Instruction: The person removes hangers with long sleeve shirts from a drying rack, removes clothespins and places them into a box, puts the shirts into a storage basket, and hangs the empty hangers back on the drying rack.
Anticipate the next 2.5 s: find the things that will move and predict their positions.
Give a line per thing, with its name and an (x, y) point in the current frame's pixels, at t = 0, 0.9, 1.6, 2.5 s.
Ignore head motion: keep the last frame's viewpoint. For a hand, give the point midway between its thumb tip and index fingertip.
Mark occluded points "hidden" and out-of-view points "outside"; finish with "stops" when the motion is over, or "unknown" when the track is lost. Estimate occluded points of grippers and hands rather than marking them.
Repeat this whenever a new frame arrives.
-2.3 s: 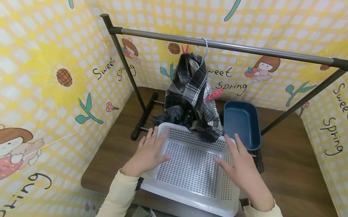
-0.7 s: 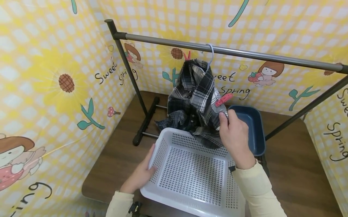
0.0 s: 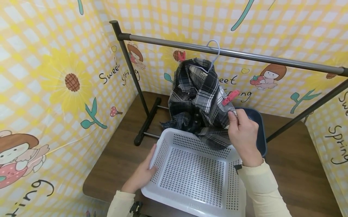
light blue hanger: (213, 63) (216, 63) (208, 70) hidden
red clothespin: (231, 98) (237, 98) (241, 98) hidden
red clothespin: (182, 57) (180, 54) (159, 72) hidden
right hand: (225, 114) (232, 114) (239, 114) unknown

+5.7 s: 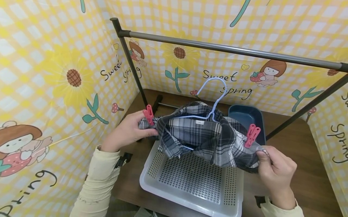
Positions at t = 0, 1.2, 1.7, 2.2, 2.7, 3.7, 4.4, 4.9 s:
light blue hanger: (214, 109) (216, 114) (218, 107) (222, 113) (218, 113) (215, 113) stops
red clothespin: (252, 136) (252, 135) (250, 124) (250, 129) (250, 130) (272, 124) (290, 128) (296, 127)
red clothespin: (149, 115) (152, 124) (154, 120) (156, 121) (154, 123) (153, 123) stops
left hand: (150, 128) (149, 137) (150, 130) (151, 131) stops
right hand: (253, 150) (252, 147) (257, 126) (247, 120) (247, 127) (271, 120) (291, 121) (285, 124)

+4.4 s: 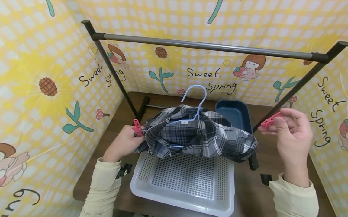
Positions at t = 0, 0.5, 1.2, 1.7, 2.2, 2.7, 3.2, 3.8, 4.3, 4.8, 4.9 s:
red clothespin: (271, 121) (276, 119) (277, 118) (269, 117) (264, 117) (264, 119) (264, 120) (267, 122) (267, 118) (256, 117) (255, 117)
right hand: (271, 114) (267, 116) (267, 116) (261, 116) (257, 116) (256, 118) (257, 123) (260, 123) (258, 117) (248, 119) (247, 120)

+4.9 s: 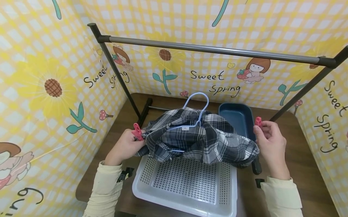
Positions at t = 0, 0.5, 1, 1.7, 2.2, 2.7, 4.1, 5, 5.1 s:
black and gray plaid shirt: (196, 137) (195, 136) (194, 137) (195, 138) (196, 137) (181, 133) (200, 138) (182, 137) (182, 137)
light blue hanger: (200, 117) (197, 117) (197, 117) (199, 120) (203, 114) (209, 110) (215, 122) (212, 95) (210, 97)
red clothespin: (258, 122) (251, 126) hidden hidden hidden hidden hidden hidden hidden
red clothespin: (137, 131) (134, 133) (134, 133) (134, 134) (139, 131) (144, 130) (152, 138) (186, 114) (196, 112)
left hand: (137, 140) (137, 139) (136, 140) (133, 140) (136, 139) (139, 139) (147, 142) (143, 142) (144, 142)
right hand: (250, 125) (243, 128) (233, 137) (233, 128) (241, 111) (174, 130) (144, 137) (184, 117) (194, 114)

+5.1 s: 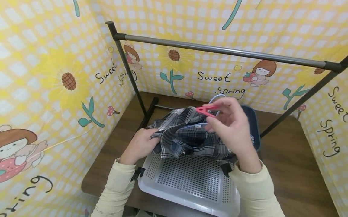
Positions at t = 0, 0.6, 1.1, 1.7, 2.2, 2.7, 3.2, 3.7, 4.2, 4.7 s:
black and gray plaid shirt: (189, 134) (200, 134) (199, 134) (199, 135) (199, 134) (200, 134) (200, 131) (192, 129) stops
light blue hanger: (217, 97) (209, 115) (209, 115) (209, 115) (208, 114) (207, 114) (200, 111) (185, 110) (190, 115) (191, 113)
red clothespin: (206, 110) (258, 110) (267, 116) (270, 119) (278, 119) (274, 119) (260, 125) (245, 128) hidden hidden
left hand: (152, 138) (149, 135) (148, 135) (149, 135) (149, 135) (149, 135) (143, 134) (129, 133) stops
right hand: (204, 112) (255, 112) (265, 117) (269, 118) (275, 118) (265, 122) (252, 127) (239, 130) stops

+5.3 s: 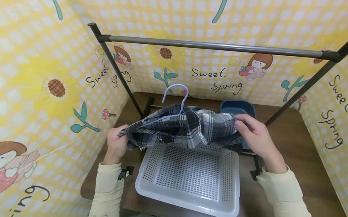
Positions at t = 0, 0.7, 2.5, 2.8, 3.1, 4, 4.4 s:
black and gray plaid shirt: (185, 128) (184, 133) (180, 139) (182, 141) (182, 143) (183, 135) (181, 138)
light blue hanger: (182, 107) (184, 111) (138, 138) (120, 140) (119, 147) (135, 138) (147, 153)
left hand: (123, 133) (126, 136) (149, 136) (150, 138) (149, 141) (157, 139) (165, 149)
right hand: (229, 121) (231, 135) (218, 136) (240, 129) (233, 129) (208, 127) (220, 122)

